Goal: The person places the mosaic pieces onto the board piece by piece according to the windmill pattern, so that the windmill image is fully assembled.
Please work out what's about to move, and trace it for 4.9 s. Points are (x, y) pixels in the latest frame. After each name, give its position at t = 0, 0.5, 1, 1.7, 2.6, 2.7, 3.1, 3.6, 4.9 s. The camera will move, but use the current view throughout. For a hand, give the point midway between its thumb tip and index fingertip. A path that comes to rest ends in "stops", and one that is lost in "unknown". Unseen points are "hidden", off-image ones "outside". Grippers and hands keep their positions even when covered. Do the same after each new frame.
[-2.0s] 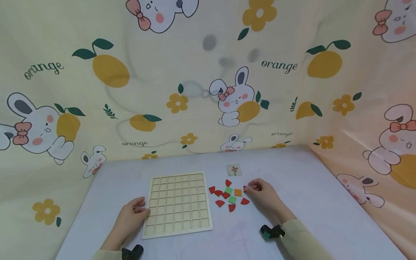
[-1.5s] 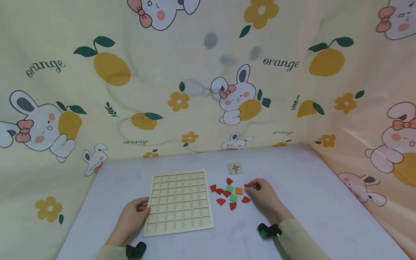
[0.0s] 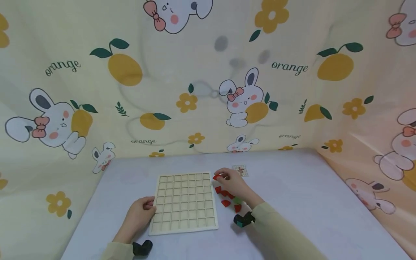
red quarter-circle mosaic piece: (216, 178) (190, 182) (185, 185) stops
right hand: (220, 176) (195, 179) (189, 182) (188, 184) (204, 181) (210, 180) (222, 182) (229, 188) (233, 196)

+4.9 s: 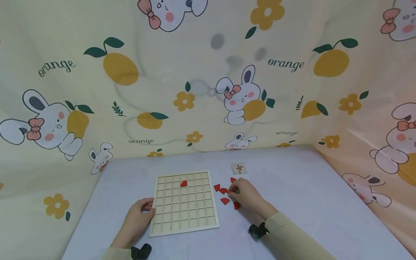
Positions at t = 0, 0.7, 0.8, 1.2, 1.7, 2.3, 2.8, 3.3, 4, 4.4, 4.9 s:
red quarter-circle mosaic piece: (229, 193) (229, 192) (229, 192) (227, 190) (216, 187) (185, 189) stops
right hand: (232, 194) (230, 194) (230, 194) (231, 194) (218, 185) (188, 187) (185, 189) (187, 190) (186, 191) (193, 187) (238, 184)

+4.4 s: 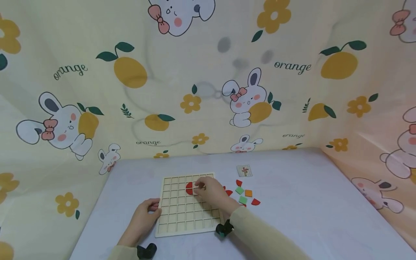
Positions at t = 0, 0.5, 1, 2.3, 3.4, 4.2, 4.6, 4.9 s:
red quarter-circle mosaic piece: (255, 202) (255, 202) (254, 202) (254, 200) (248, 191) (227, 186) (214, 185) (204, 188)
right hand: (199, 188) (244, 186) (259, 199) (256, 201) (251, 193) (229, 186) (217, 185) (208, 186)

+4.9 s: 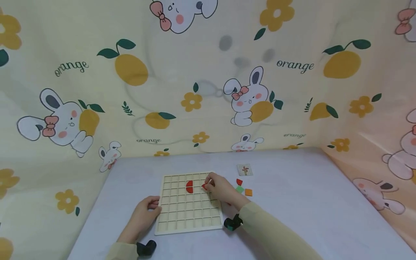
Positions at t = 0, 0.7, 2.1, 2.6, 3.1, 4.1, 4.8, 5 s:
red quarter-circle mosaic piece: (204, 186) (196, 188) stops
right hand: (209, 184) (200, 187) (199, 188) (202, 184) (229, 181) (232, 192) stops

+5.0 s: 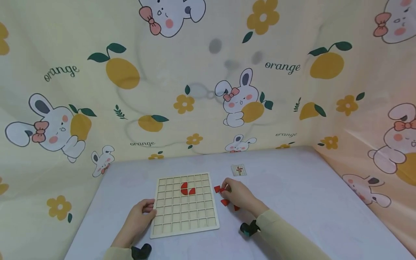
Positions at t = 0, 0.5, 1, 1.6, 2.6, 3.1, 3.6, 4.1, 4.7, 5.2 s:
red quarter-circle mosaic piece: (222, 190) (205, 189) (199, 189) stops
right hand: (225, 191) (210, 189) (204, 188) (203, 191) (203, 192) (214, 186) (233, 198) (238, 206) stops

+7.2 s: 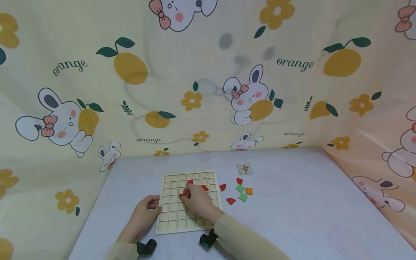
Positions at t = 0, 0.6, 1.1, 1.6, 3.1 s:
right hand: (186, 197) (185, 196) (187, 196) (211, 190) (233, 200)

